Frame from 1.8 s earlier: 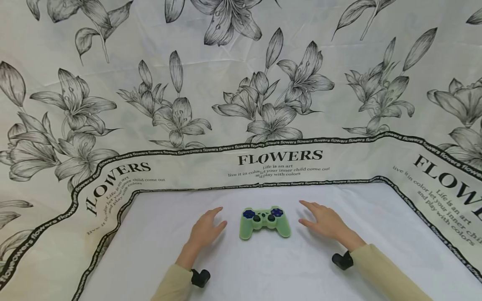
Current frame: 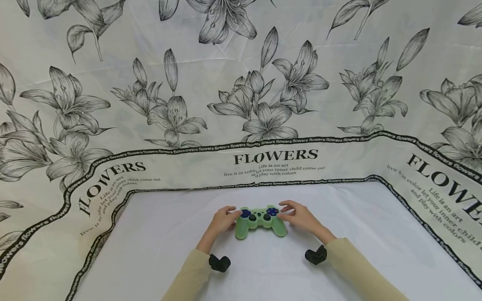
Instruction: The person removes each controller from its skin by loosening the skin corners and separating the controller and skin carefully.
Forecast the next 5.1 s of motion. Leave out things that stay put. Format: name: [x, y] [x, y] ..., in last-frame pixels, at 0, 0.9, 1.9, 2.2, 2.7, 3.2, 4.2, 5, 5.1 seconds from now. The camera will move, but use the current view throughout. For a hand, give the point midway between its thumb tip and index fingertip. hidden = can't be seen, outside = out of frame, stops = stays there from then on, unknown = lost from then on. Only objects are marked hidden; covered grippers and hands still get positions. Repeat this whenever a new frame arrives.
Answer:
blue game controller: [261, 218] [260, 218] [260, 218] [260, 216] [258, 211] stops
green silicone controller skin: [261, 221] [260, 221] [260, 221] [260, 219] [258, 215] stops

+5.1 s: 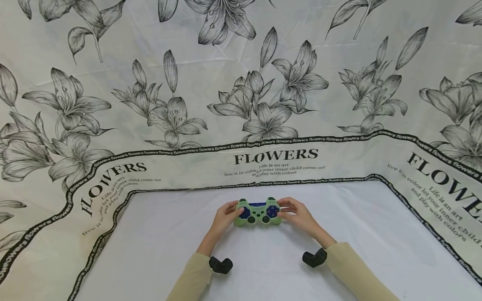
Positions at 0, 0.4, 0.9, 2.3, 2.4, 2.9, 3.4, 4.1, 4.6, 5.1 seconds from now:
right hand: [284, 207] [285, 208] [285, 206] [274, 201] [273, 202] [270, 206] [270, 208] stops

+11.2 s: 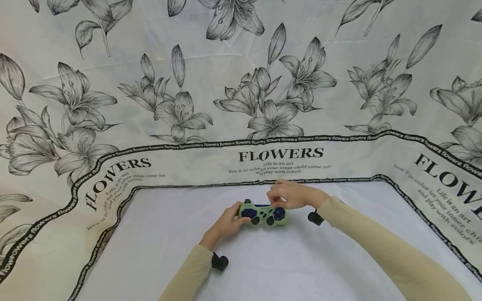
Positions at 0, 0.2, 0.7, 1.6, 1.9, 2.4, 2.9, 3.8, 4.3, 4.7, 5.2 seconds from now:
right hand: [280, 205] [283, 204] [286, 202] [291, 208] [291, 209] [293, 213] [295, 218] [295, 220] [293, 218] [293, 216] [292, 214]

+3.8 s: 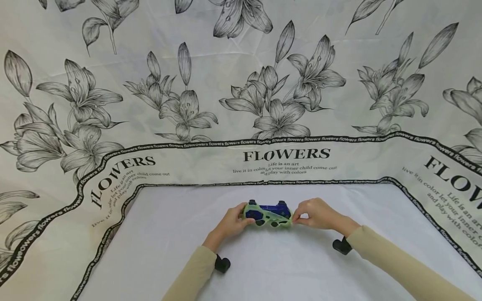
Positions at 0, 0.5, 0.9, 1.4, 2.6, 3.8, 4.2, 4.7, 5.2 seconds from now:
left hand: [261, 211] [261, 209] [261, 209] [261, 209] [261, 208] [254, 206] [259, 201] [269, 204] [275, 207]
right hand: [300, 221] [299, 219] [298, 218] [297, 216] [296, 206] [288, 204] stops

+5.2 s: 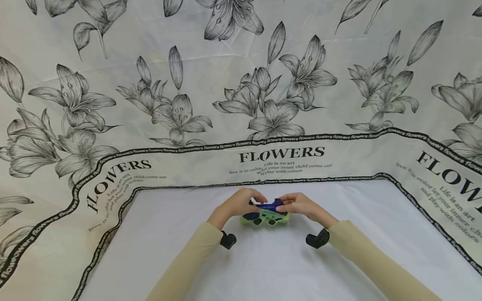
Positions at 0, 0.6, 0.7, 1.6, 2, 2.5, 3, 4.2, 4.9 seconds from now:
left hand: [271, 206] [267, 208] [267, 209] [267, 211] [266, 214] [266, 213] [269, 216] stops

